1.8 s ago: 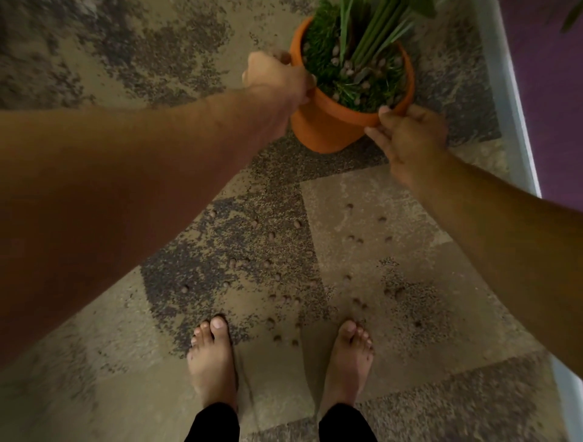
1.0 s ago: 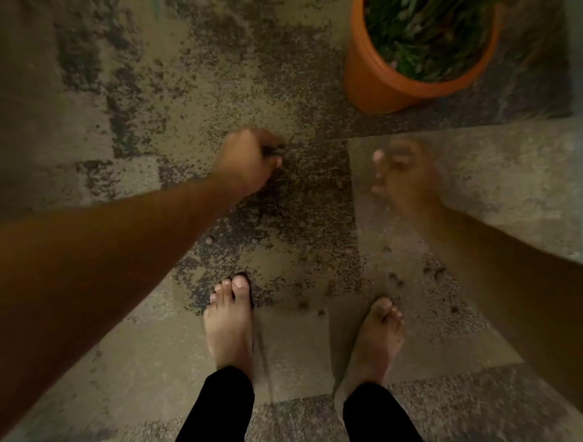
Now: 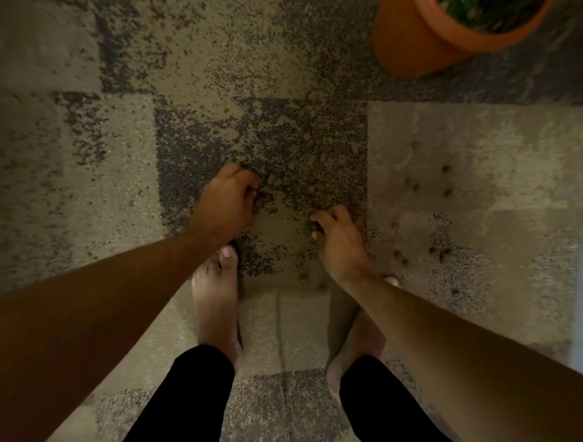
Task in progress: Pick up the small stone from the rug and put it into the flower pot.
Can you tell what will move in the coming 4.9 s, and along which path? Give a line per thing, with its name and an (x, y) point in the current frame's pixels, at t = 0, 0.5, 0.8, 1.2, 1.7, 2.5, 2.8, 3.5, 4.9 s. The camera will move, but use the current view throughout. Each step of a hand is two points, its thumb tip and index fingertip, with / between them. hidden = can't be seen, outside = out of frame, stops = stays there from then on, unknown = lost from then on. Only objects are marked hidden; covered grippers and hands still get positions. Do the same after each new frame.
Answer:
left hand: (248, 191)/(254, 187) (267, 184)/(278, 182) (285, 175)/(296, 174) (288, 190)/(295, 185) (287, 188)/(294, 186) outside outside (252, 226)/(266, 208) (253, 122)/(265, 122)
right hand: (320, 234)/(312, 218) (323, 210)/(315, 198) (312, 188)/(302, 177) (314, 191)/(306, 183) (331, 208)/(322, 196) outside (535, 42)/(545, 19) (312, 244)/(308, 221) (321, 149)/(313, 140)

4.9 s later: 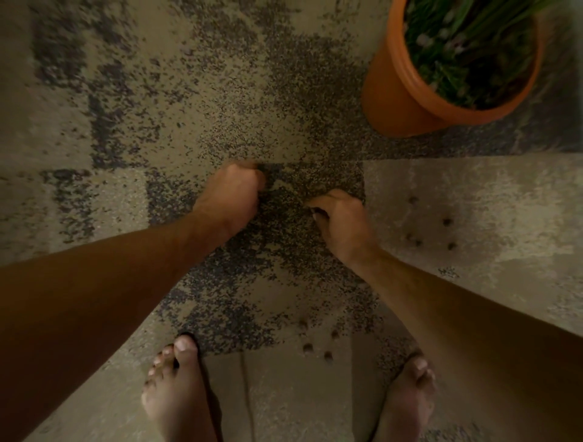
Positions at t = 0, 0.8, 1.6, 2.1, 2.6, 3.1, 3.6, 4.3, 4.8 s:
small brown stone: (302, 324) (302, 324) (302, 324) (302, 324) (306, 324) (310, 323) (306, 327) (442, 100) hidden
small brown stone: (334, 334) (334, 334) (334, 334) (334, 334) (334, 334) (342, 337) (337, 322) (512, 148) hidden
small brown stone: (408, 314) (408, 314) (408, 314) (407, 306) (399, 329) hidden hidden (521, 154) hidden
left hand: (248, 191)/(259, 188) (453, 18)/(462, 23) (356, 229)/(371, 202) (350, 244)/(354, 240) (362, 292)/(380, 279) (316, 326)/(318, 324) (305, 332)/(313, 326) (453, 96)/(461, 93) (430, 98)/(443, 83)
right hand: (319, 212)/(309, 202) (513, 95)/(525, 90) (422, 284)/(427, 269) (409, 309)/(401, 300) (402, 331)/(393, 321) (350, 345)/(344, 334) (342, 325)/(336, 312) (525, 142)/(526, 131) (541, 141)/(551, 125)

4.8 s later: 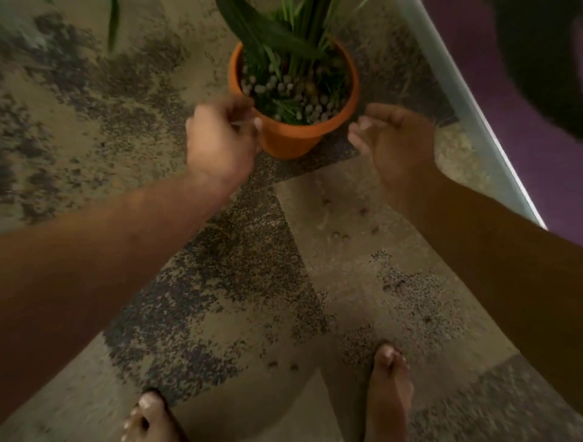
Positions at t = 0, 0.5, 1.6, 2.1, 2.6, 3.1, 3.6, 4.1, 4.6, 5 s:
small brown stone: (326, 201) (326, 201) (326, 201) (326, 201) (326, 201) (326, 201) (326, 201) (326, 201) (328, 208) (315, 231)
small brown stone: (335, 235) (335, 235) (335, 235) (341, 241) (340, 243) (335, 224) (272, 76) hidden hidden hidden
small brown stone: (345, 237) (345, 237) (345, 237) (344, 239) (343, 241) (338, 223) (275, 81) hidden hidden hidden
small brown stone: (272, 366) (272, 366) (344, 280) hidden hidden hidden hidden hidden hidden hidden
small brown stone: (293, 367) (293, 367) (346, 283) hidden hidden hidden hidden hidden hidden hidden
small brown stone: (426, 319) hidden (419, 316) (418, 318) (387, 290) (390, 254) (331, 100) hidden hidden hidden
left hand: (258, 130)/(262, 117) (298, 344)/(297, 317) (350, 278)/(352, 273) (342, 241)/(348, 238) (340, 241)/(345, 241) (341, 225)/(344, 217) (279, 69)/(282, 53) (312, 180)/(312, 166) (328, 212)/(336, 202) (319, 238)/(322, 231)
right hand: (362, 132)/(364, 119) (364, 308)/(363, 293) (424, 318)/(422, 312) (428, 322)/(424, 312) (399, 294)/(391, 287) (394, 252)/(399, 246) (333, 100)/(338, 94) (386, 210)/(381, 200) (380, 301)/(373, 291) (385, 255)/(385, 241)

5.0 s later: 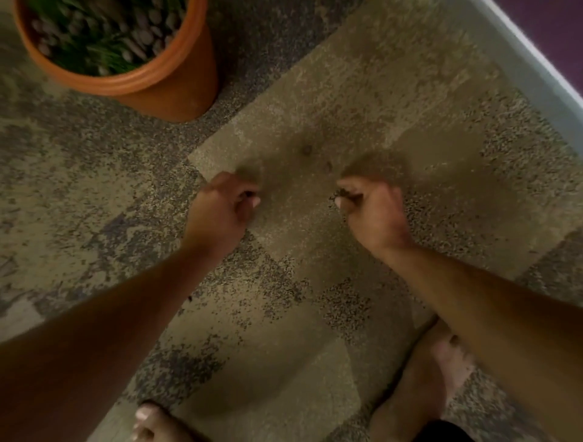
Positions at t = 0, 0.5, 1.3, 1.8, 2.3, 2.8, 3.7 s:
small brown stone: (250, 195) (238, 242) (166, 193) (78, 44) hidden hidden hidden
small brown stone: (307, 149) (307, 149) (282, 166) (191, 39) hidden hidden hidden
small brown stone: (328, 167) (326, 163) (288, 170) (201, 48) hidden hidden hidden
left hand: (252, 203)/(254, 193) (234, 249)/(238, 240) (161, 192)/(160, 180) (65, 33)/(60, 21) (59, 120)/(63, 106) (187, 306)/(174, 280) (141, 167)/(136, 152)
right hand: (341, 194)/(338, 176) (323, 165)/(319, 156) (277, 165)/(277, 154) (178, 33)/(187, 21) (181, 55)/(180, 33) (288, 262)/(294, 214) (281, 249)/(288, 188)

